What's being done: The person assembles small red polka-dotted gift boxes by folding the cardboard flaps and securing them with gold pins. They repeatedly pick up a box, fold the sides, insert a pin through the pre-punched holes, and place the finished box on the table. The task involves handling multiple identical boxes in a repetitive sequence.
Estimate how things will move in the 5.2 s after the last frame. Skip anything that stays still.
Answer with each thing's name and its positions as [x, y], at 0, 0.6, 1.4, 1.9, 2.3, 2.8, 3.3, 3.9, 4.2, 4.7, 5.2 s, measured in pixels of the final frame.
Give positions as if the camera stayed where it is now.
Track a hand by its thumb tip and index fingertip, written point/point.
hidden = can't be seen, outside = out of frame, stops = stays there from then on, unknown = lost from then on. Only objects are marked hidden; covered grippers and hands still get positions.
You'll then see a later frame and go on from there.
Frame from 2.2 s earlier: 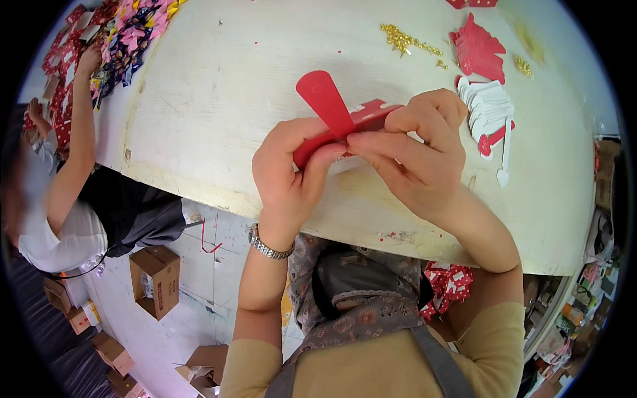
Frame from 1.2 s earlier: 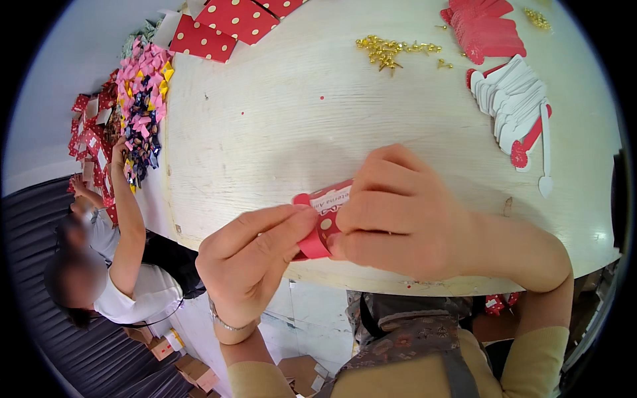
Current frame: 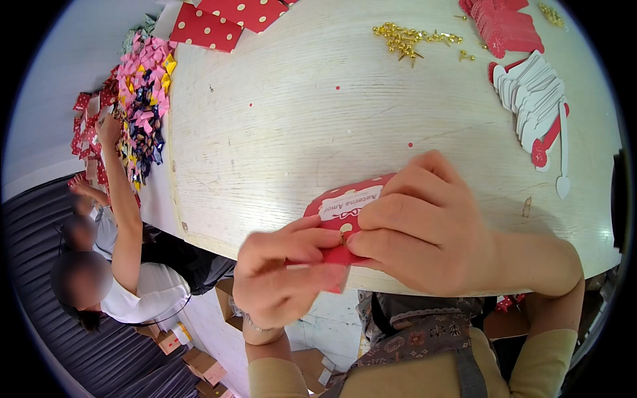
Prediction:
red polka-dot gift box: [348, 214] [354, 215] [344, 255] [377, 268] [387, 284] hidden hidden hidden hidden hidden hidden
red polka-dot gift box: [206, 28] [206, 28] [206, 28] [206, 28] [206, 28] [193, 28] [320, 210] [382, 222] [392, 201] [394, 208] [399, 227]
red and white paper strip: [335, 271] [342, 275] [354, 273] [367, 251] hidden hidden hidden hidden hidden hidden hidden
left hand: [337, 263]/[337, 258] [342, 244]/[342, 245] [357, 259]/[351, 255] [359, 250]/[353, 253] [377, 289]/[387, 282] [335, 216]/[328, 203] [343, 261]/[251, 224] [334, 252]/[331, 228] [342, 208]/[350, 208] [348, 212]/[338, 187] [350, 216]/[344, 201]
right hand: [371, 253]/[370, 241] [376, 250]/[370, 247] [380, 265]/[379, 263] [379, 263]/[387, 254] [399, 279]/[397, 270] [215, 67]/[188, 42] [392, 241]/[376, 242] [419, 230]/[425, 204] [427, 190]/[427, 184] [403, 185]/[407, 162] [403, 205]/[385, 185]

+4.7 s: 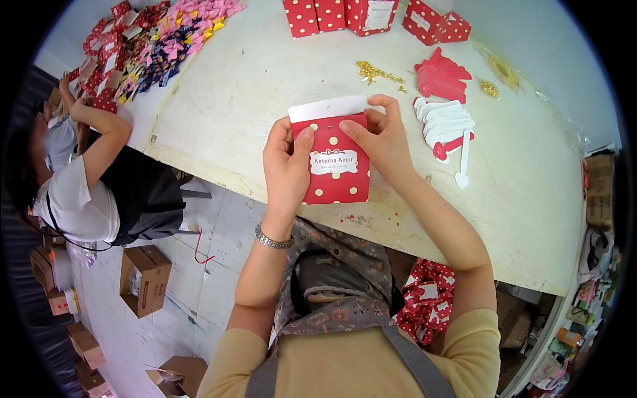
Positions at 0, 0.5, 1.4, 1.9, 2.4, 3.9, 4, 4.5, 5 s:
red polka-dot gift box: [332, 155] [332, 170] [322, 169] [325, 136] [315, 151] [311, 146] [313, 143] [311, 137] [318, 131]
red and white paper strip: [465, 159] [465, 159] [465, 159] [465, 159] [479, 166] [272, 126] [280, 124] [295, 128] [302, 151]
gold split pin: hidden hidden hidden hidden hidden [395, 90] [384, 97] [312, 144] hidden
left hand: [310, 127]/[308, 115] [308, 135]/[309, 122] [311, 137]/[312, 131] [306, 138]/[301, 126] [290, 136]/[284, 126] [293, 147]/[280, 133] [299, 145]/[283, 127] [305, 146]/[297, 134] [302, 146]/[303, 138]
right hand: [346, 123]/[350, 120] [342, 136]/[334, 128] [344, 148]/[338, 142] [324, 196]/[321, 175] [479, 189]/[480, 193] [405, 93]/[405, 91] [399, 102]/[397, 100] [322, 156]/[325, 144] [321, 154]/[324, 141]

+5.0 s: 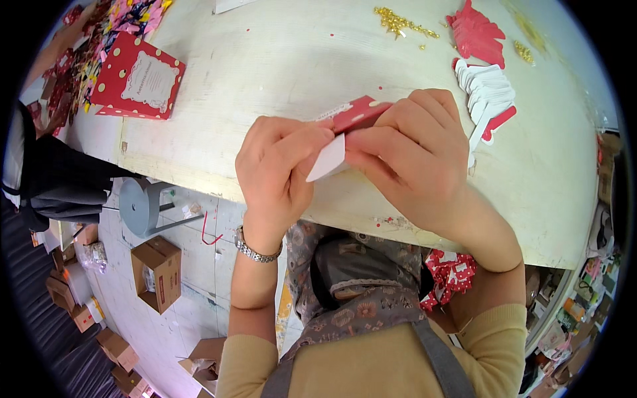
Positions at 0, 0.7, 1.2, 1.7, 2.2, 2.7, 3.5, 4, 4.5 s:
red polka-dot gift box: [348, 124] [316, 129] [320, 124] [326, 122] [316, 134] [319, 133] [338, 155] [342, 165] [474, 291]
red and white paper strip: [327, 159] [302, 172] [305, 140] [321, 156] [324, 173] [324, 170] [328, 137] [335, 132] [477, 277]
left hand: [321, 140]/[322, 133] [279, 134]/[264, 146] [284, 138]/[289, 116] [297, 167]/[312, 140] [314, 173]/[310, 160] [314, 163]/[313, 154] [325, 142]/[306, 126] [326, 141]/[325, 121] [118, 112]/[79, 112]
right hand: [351, 153]/[360, 140] [339, 159]/[349, 135] [334, 165]/[350, 139] [335, 163]/[352, 136] [340, 168]/[347, 154] [345, 161]/[358, 152] [339, 149]/[343, 120] [339, 151]/[351, 123] [480, 283]/[471, 257]

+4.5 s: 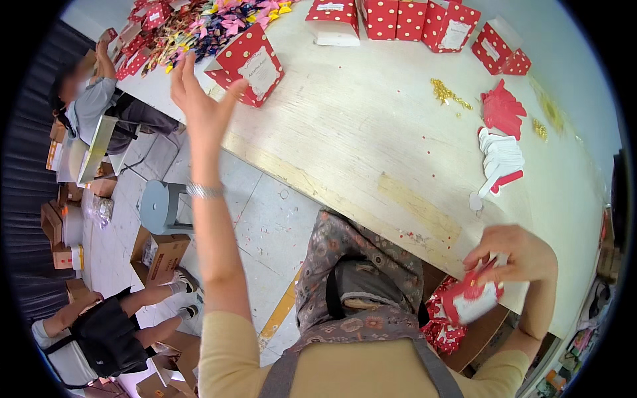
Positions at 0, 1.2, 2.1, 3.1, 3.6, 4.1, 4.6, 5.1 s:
red polka-dot gift box: [249, 68] [376, 152] [377, 162] [379, 163] [368, 147] [374, 143] [372, 146] [370, 154]
red and white paper strip: [488, 185] [488, 185] [488, 185] [488, 185] [477, 178] [463, 170] [390, 107] [386, 108]
left hand: [239, 77]/[207, 56] [360, 122]/[358, 129] [363, 125]/[364, 113] [372, 124]/[367, 108] [385, 135]/[383, 124] [384, 126]/[380, 119] [381, 130]/[382, 118] [385, 142]/[381, 127]
right hand: [478, 290]/[472, 267] [410, 133]/[412, 132] [401, 131]/[402, 137] [414, 157]/[412, 132] [458, 191]/[472, 186] [485, 213]/[484, 202] [410, 142]/[408, 144] [455, 121]/[456, 122]

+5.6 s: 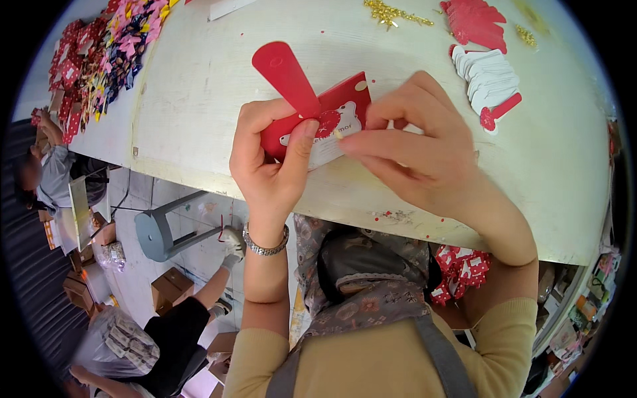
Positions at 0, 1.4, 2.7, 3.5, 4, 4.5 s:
red polka-dot gift box: [320, 121] [332, 111] [323, 118] [300, 136] [302, 135] [305, 126]
red and white paper strip: [292, 83] [331, 87] [313, 97] [281, 171] [283, 101] [286, 148]
gold split pin: [339, 134] [327, 122] [331, 126] [312, 129] [312, 128] [308, 138]
left hand: [312, 123]/[295, 105] [327, 125]/[315, 103] [327, 126]/[307, 118] [311, 142]/[293, 140] [250, 118]/[279, 92] [288, 144]/[286, 125]
right hand: [366, 137]/[353, 128] [352, 132]/[342, 119] [359, 123]/[344, 107] [327, 150]/[331, 127] [325, 150]/[333, 132] [326, 161]/[332, 137]

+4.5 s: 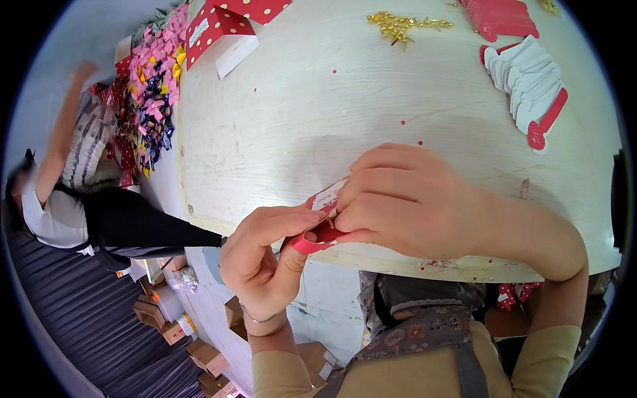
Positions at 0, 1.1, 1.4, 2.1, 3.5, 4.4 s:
red polka-dot gift box: [326, 211] [329, 206] [326, 209] [337, 205] [358, 232] hidden
red and white paper strip: [309, 244] [312, 249] [321, 249] [327, 252] [344, 205] hidden
left hand: [313, 233]/[307, 215] [316, 237]/[317, 228] [334, 242]/[316, 240] [349, 237]/[330, 229] [340, 210]/[329, 195] [315, 189]/[308, 176]
right hand: [354, 239]/[354, 221] [357, 239]/[373, 221] [349, 239]/[364, 225] [359, 231]/[359, 230] [354, 219]/[343, 193] [250, 38]/[246, 29]

